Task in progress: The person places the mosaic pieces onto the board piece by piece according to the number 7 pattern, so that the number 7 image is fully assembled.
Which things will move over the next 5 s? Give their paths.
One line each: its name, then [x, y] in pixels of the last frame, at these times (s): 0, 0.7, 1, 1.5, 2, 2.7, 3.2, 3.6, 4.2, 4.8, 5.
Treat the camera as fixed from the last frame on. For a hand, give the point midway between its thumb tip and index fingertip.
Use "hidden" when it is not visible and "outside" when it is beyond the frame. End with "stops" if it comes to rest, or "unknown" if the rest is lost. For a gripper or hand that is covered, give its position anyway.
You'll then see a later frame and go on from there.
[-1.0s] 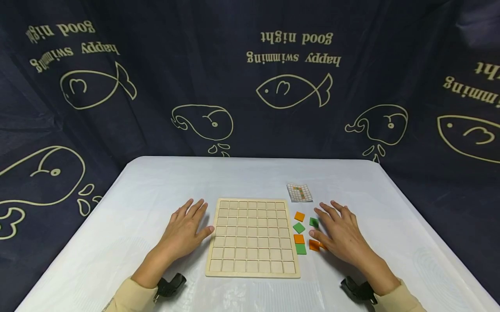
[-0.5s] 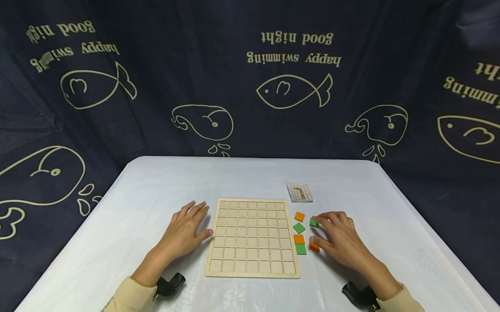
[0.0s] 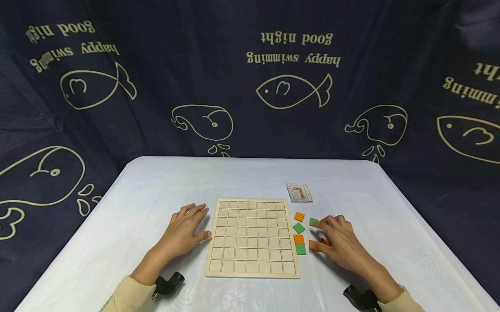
green square tile: [301, 250] [301, 250] [301, 250] [301, 250] [301, 250] [305, 250] [309, 250] stops
left hand: [209, 222] [210, 225] [212, 229] [213, 232] [214, 234] [217, 235] [222, 236] stops
right hand: [313, 237] [314, 244] [315, 246] [316, 248] [318, 249] [319, 250] [322, 251] [324, 251] [324, 251] [323, 245] [319, 240]

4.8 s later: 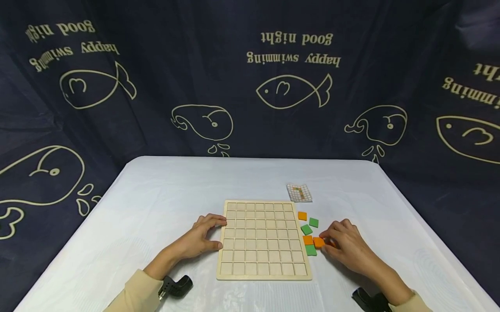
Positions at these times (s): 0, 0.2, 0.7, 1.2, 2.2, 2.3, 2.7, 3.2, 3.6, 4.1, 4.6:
orange square tile: [319, 242] [315, 237] [295, 225] [278, 219] [255, 214] [255, 213] [253, 212] stops
right hand: [322, 245] [319, 240] [299, 228] [283, 220] [258, 215] [257, 214] [254, 214] stops

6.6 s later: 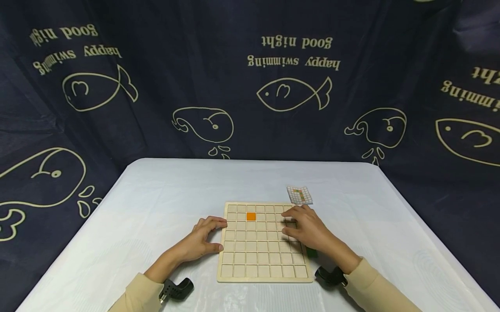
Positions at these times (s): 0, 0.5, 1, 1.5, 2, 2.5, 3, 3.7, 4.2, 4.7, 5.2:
green square tile: [315, 224] [315, 224] [315, 224] [315, 224] [315, 224] [315, 225] [315, 225] [315, 225] [314, 225] [312, 223] [303, 221]
right hand: [283, 224] [300, 225] [309, 226] [314, 226] [316, 227] [317, 228] [317, 228] [317, 228] [317, 227] [314, 225] [305, 223]

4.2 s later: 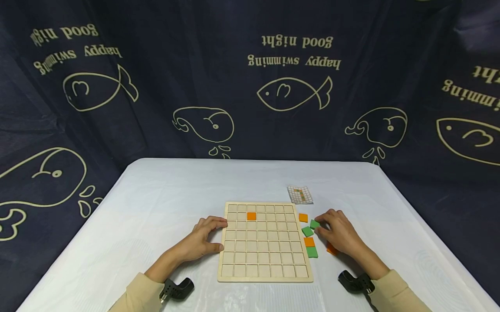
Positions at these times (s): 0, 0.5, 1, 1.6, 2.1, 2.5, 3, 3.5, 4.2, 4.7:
green square tile: [315, 224] [312, 223] [303, 221] [287, 217] [277, 215] [270, 214] [266, 213] [263, 213] stops
right hand: [318, 226] [314, 225] [305, 223] [288, 220] [278, 218] [272, 216] [267, 216] [263, 215] stops

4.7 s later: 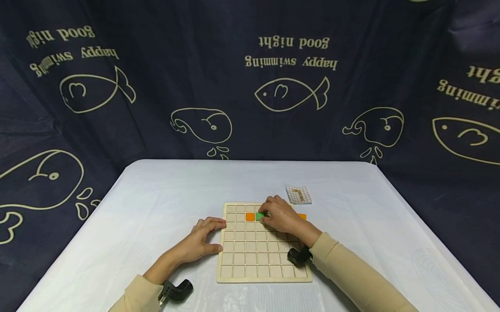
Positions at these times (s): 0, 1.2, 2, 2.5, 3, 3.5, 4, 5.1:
right hand: [260, 219] [260, 219] [275, 215] [289, 218] [305, 226] [317, 234] [324, 241] [331, 250]

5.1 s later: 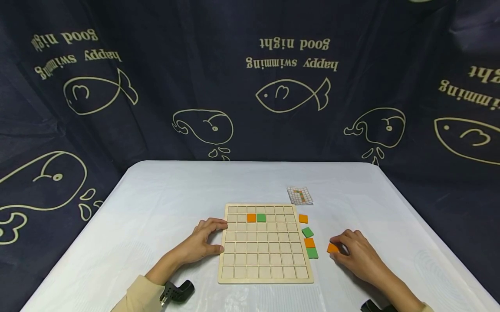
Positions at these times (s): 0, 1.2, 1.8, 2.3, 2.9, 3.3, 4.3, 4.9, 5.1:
orange square tile: [333, 248] [333, 247] [327, 242] [312, 233] [295, 224] [284, 220] [274, 215] stops
right hand: [332, 251] [334, 251] [327, 246] [311, 236] [294, 226] [284, 222] [273, 218] stops

